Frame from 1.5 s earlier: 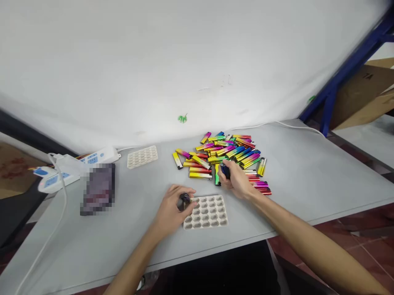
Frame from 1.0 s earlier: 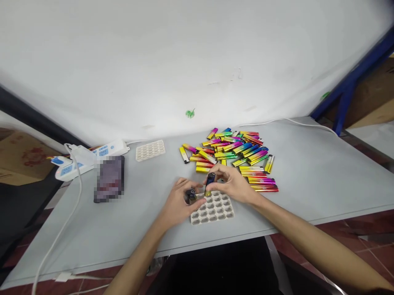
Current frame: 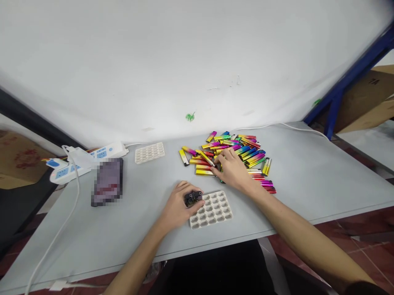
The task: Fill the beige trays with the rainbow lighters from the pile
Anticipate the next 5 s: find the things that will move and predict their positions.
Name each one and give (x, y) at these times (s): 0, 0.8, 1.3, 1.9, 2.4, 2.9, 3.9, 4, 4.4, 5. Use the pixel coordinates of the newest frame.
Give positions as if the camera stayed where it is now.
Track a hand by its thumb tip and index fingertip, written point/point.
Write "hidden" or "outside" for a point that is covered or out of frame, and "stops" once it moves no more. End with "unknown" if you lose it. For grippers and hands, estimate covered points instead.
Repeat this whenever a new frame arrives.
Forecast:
gold metallic lighter: (217, 166) (220, 174) (219, 173) (218, 172) (205, 189) (205, 193) stops
red and gold lighter: (204, 167) (204, 167) (204, 167) (204, 167) (204, 167) (204, 167) (223, 169) (227, 171) (225, 169) (230, 167)

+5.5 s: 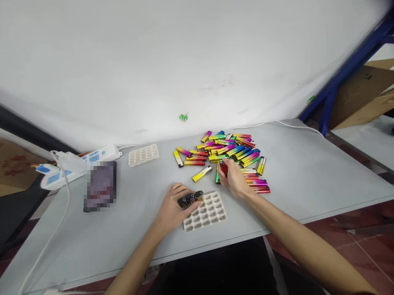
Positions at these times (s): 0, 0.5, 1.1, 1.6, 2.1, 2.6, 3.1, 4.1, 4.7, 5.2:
red and gold lighter: (223, 169) (207, 185) (207, 194) stops
silver and gold lighter: (202, 174) (202, 174) (202, 174) (201, 173) (220, 165) (226, 168) (228, 168) (215, 187) stops
left hand: (200, 201)/(196, 197) (201, 201)/(196, 198) (200, 202)/(197, 198) (200, 201)/(197, 199) (200, 202)/(197, 198) (200, 201)/(197, 198) (200, 202)/(196, 198) (199, 201)/(196, 197) (196, 204)/(194, 187) (186, 232)/(179, 208)
right hand: (221, 156)/(225, 176) (202, 185)/(204, 181) (206, 202)/(208, 193) (209, 176)/(206, 169) (217, 160)/(218, 161) (222, 158)/(226, 176) (225, 155)/(227, 174) (210, 191)/(216, 188) (246, 191)/(244, 187) (266, 195)/(264, 187)

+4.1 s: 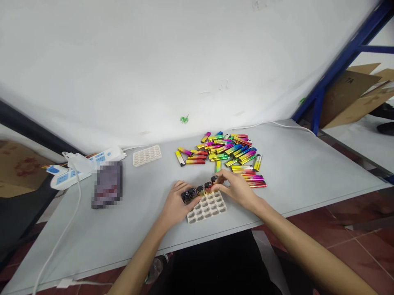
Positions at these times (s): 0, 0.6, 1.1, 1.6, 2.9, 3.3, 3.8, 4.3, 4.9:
red and gold lighter: (257, 186) (257, 186) (257, 183) (247, 170) (239, 176) (232, 173) (204, 198) (187, 201) (187, 200)
left hand: (201, 196)/(198, 193) (198, 198)/(196, 183) (189, 225)/(182, 203) (193, 223)/(184, 205) (194, 221)/(186, 204) (195, 222)/(187, 203) (196, 224)/(189, 195) (195, 226)/(189, 196) (194, 222)/(187, 195)
right hand: (210, 186)/(216, 183) (244, 185)/(242, 181) (263, 189)/(260, 182) (245, 163)/(243, 166) (235, 165)/(237, 184) (233, 167)/(226, 177) (200, 205)/(203, 195) (188, 208)/(190, 198) (251, 170)/(247, 170)

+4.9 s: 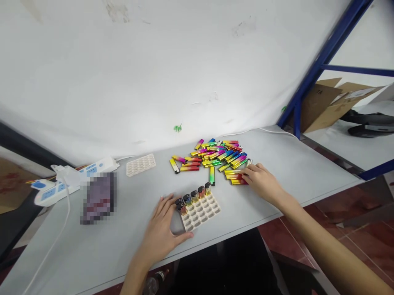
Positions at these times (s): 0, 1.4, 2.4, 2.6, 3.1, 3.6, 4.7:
red and gold lighter: (239, 182) (226, 177) (224, 187) (223, 188) (203, 199) (189, 205) (188, 202)
right hand: (243, 174)/(239, 175) (223, 174)/(226, 185) (222, 175)/(228, 195) (220, 176)/(227, 195) (202, 204)/(202, 197) (188, 211)/(189, 202) (216, 162)/(217, 152)

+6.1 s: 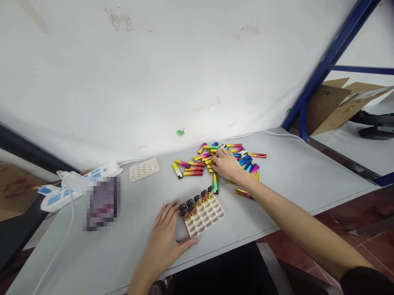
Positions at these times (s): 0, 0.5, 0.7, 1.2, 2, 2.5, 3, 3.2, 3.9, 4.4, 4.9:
red and gold lighter: (212, 161) (212, 161) (213, 165) (214, 169) (220, 171) (220, 171) (217, 174) (216, 193) (199, 205) stops
right hand: (213, 162)/(213, 161) (212, 162)/(207, 156) (211, 169)/(207, 158) (211, 161)/(210, 167) (218, 160)/(221, 177) (219, 159)/(223, 176) (216, 175)/(218, 175) (216, 197)/(215, 189) (207, 204)/(202, 206) (214, 193)/(215, 194) (262, 152)/(262, 152)

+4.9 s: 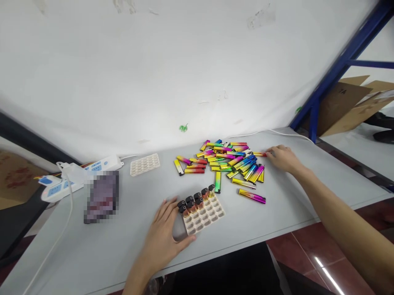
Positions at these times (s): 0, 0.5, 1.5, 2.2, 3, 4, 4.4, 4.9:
red and gold lighter: (261, 154) (274, 150) (224, 167) (224, 174) (224, 177) (216, 192) (214, 199) (208, 198)
right hand: (267, 152)/(266, 152) (273, 142)/(273, 145) (221, 161)/(216, 170) (220, 164)/(223, 183) (221, 164)/(228, 186) (213, 199)/(213, 187) (208, 203)/(208, 195) (204, 202)/(212, 197)

